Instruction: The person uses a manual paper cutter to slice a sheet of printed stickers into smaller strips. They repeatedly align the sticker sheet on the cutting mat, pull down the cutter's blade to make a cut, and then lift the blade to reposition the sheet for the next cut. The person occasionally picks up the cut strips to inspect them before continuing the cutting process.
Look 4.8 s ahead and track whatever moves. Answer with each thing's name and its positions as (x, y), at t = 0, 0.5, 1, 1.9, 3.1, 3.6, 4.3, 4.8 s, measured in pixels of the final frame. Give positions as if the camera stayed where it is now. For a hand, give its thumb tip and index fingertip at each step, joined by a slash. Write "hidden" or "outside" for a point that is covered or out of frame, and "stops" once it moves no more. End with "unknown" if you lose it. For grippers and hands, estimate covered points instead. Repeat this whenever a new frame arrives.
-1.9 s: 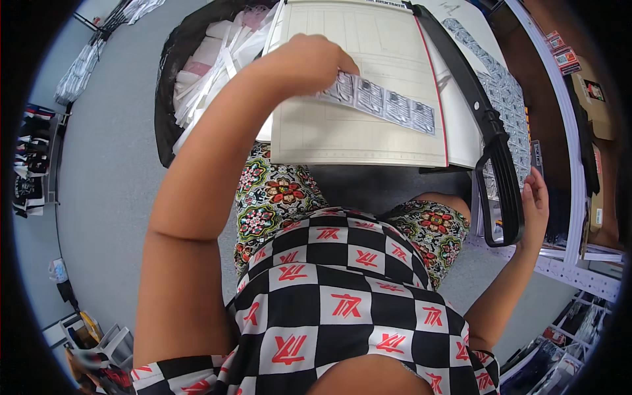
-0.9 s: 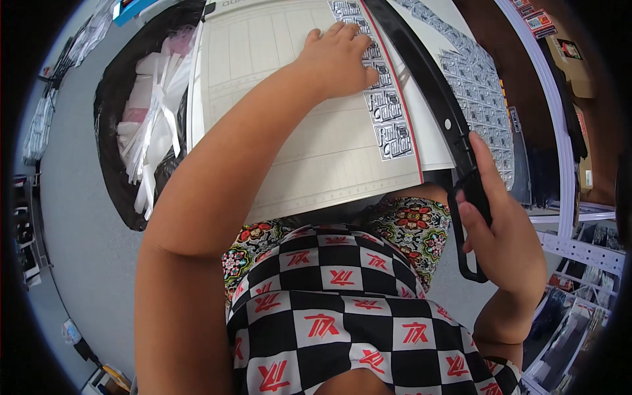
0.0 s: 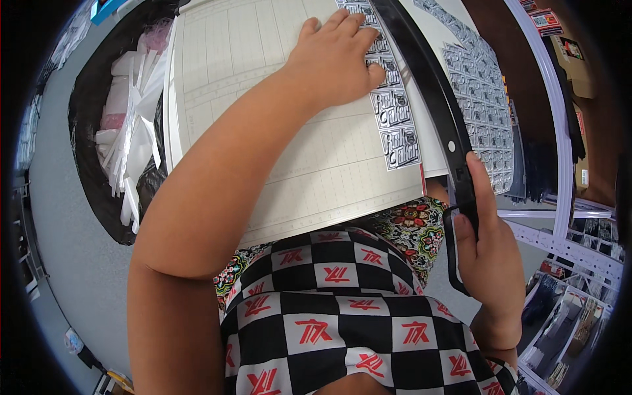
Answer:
black paper cutter blade arm: (453, 150) (448, 152) (445, 152) (444, 152) (429, 154) (452, 151) (443, 154) (441, 154)
right hand: (463, 219)/(474, 157) (458, 218)/(467, 158) (456, 220)/(466, 161) (453, 217)/(462, 158) (434, 213)/(445, 162) (463, 221)/(470, 158) (450, 217)/(460, 160) (449, 218)/(457, 160)

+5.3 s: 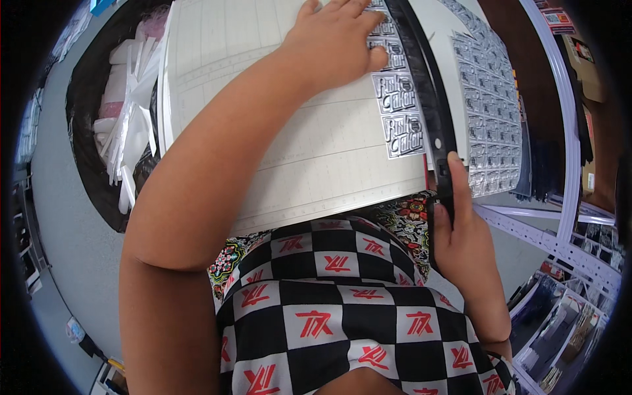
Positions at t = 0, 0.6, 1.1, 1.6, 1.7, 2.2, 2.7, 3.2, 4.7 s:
printed sticker strip: (390, 67) (390, 72) (381, 72) (386, 66) (373, 63) (344, 64) (331, 64) (334, 64) (326, 64)
black paper cutter blade arm: (440, 145) (481, 145) stops
left hand: (378, 44)/(370, 7) (361, 50)/(364, 14) (366, 45)/(369, 19) (356, 42)/(370, 22) (346, 41)/(361, 23) (313, 27)/(329, 12) (297, 20)/(311, 12) (302, 19)/(315, 12) (304, 21)/(314, 14)
right hand: (444, 210)/(456, 155) (422, 86)/(417, 75) (392, 24)/(394, 23) (390, 23)/(384, 34) (380, 16)/(373, 27) (374, 7)/(370, 15) (366, 41)/(362, 48) (371, 41)/(364, 47) (361, 47)/(362, 58)

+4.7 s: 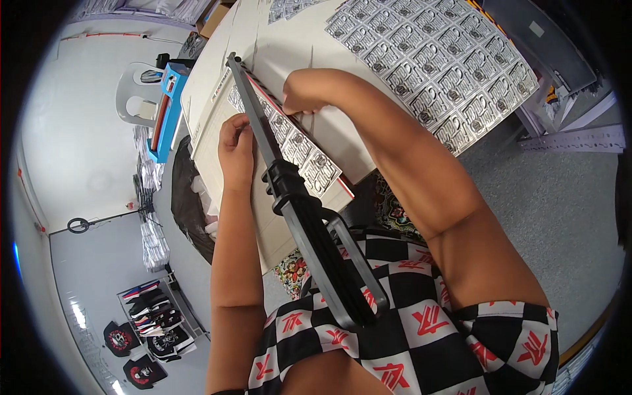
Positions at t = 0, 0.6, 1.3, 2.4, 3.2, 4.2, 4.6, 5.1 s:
right hand: (291, 108)/(302, 111) (285, 104)/(293, 107) (284, 102)/(293, 106) (276, 95)/(281, 97) (278, 95)/(280, 98) (279, 102)/(287, 102) (285, 79)/(288, 81) (295, 94)/(289, 91)

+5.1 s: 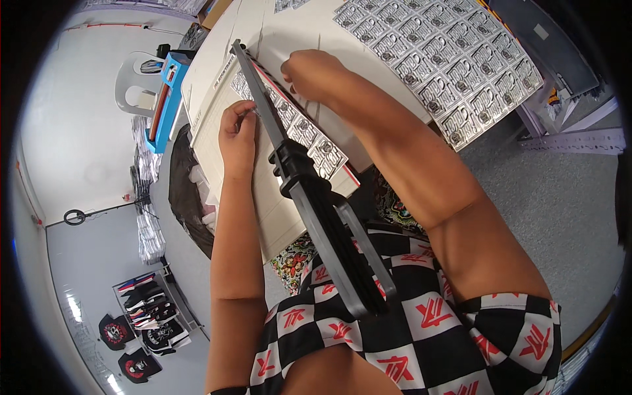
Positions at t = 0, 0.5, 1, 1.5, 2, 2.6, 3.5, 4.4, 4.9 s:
printed sticker strip: (291, 118) (284, 116) (283, 119) (283, 119) (283, 119) (283, 119) (283, 119) (285, 93) (312, 77)
black trash bag of paper scraps: (193, 191) (193, 191) (193, 191) (193, 191) (193, 191) (193, 191) (225, 194) (219, 193) (225, 188)
left hand: (250, 116)/(252, 107) (255, 113)/(257, 105) (227, 102)/(216, 85) (151, 225)/(134, 227) (170, 270)/(171, 257) (208, 227)/(212, 224) (205, 211)/(205, 210) (210, 206)/(210, 205) (213, 204)/(212, 203)
right hand: (300, 82)/(293, 79) (310, 70)/(304, 71) (281, 51)/(286, 54) (126, 267)/(145, 240) (159, 265)/(181, 258) (246, 230)/(254, 228) (334, 187)/(321, 169) (344, 119)/(343, 97) (360, 97)/(356, 74)

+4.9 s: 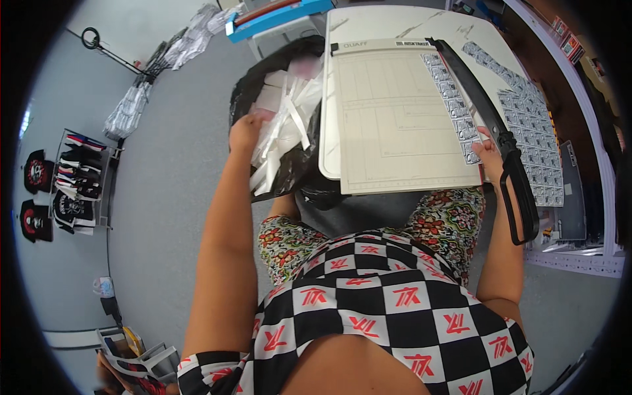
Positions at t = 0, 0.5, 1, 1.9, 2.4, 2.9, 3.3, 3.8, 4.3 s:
printed sticker strip: (455, 107) (549, 69) (502, 78) (516, 67) (515, 74) (576, 146) (612, 214) (371, 126) (379, 131)
stack of printed sticker strips: (496, 67) (496, 67) (496, 67) (513, 66) (514, 76) (574, 153) (602, 241) (364, 134) (373, 137)
black trash bag of paper scraps: (280, 117) (271, 123) (271, 123) (271, 123) (271, 123) (283, 133) (277, 124) (268, 135) (277, 131)
left hand: (260, 119)/(257, 119) (402, 199)/(412, 173) (389, 211)/(400, 191) (391, 195)/(392, 168) (384, 199)/(390, 193) (260, 124)/(257, 124) (282, 157)/(270, 142) (283, 170)/(282, 160) (267, 132)/(260, 135)
right hand: (473, 145)/(478, 130) (560, 110)/(562, 99) (516, 87)/(523, 75) (529, 77)/(528, 65) (531, 96)/(533, 85) (583, 171)/(582, 154) (602, 236)/(606, 165) (410, 162)/(415, 146) (416, 168)/(422, 149)

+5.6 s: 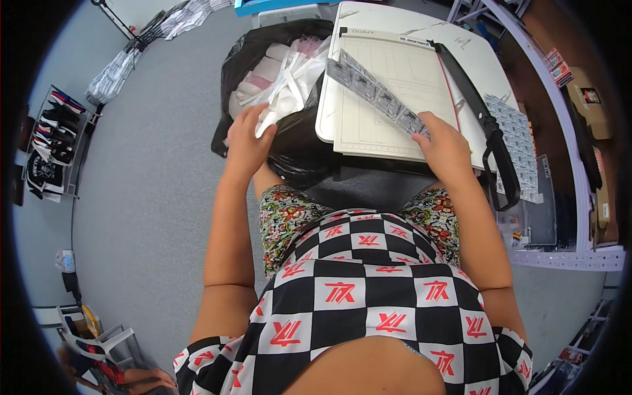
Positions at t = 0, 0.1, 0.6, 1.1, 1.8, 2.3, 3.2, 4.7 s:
printed sticker strip: (385, 100) (375, 102) (391, 123) (391, 191) (503, 114) (479, 135) stops
black paper cutter blade arm: (486, 120) (486, 120) (486, 120) (486, 120) (486, 120) (486, 120) (486, 120) (495, 86)
stack of printed sticker strips: (385, 100) (375, 102) (391, 123) (391, 191) (503, 114) (479, 135) stops
printed sticker sheet: (515, 144) (515, 144) (515, 144) (515, 144) (515, 144) (508, 149) (371, 110) (427, 102)
left hand: (277, 128)/(267, 104) (298, 118)/(281, 82) (334, 111)/(332, 93) (334, 150)/(337, 136) (354, 87)/(356, 76) (345, 114)/(346, 104) (330, 86)/(329, 71) (411, 78)/(412, 65)
right hand: (418, 138)/(423, 122) (418, 135)/(421, 119) (442, 148)/(446, 121) (443, 225)/(438, 218) (501, 169)/(510, 152) (499, 195)/(502, 171) (391, 162)/(388, 146) (541, 147)/(541, 130)

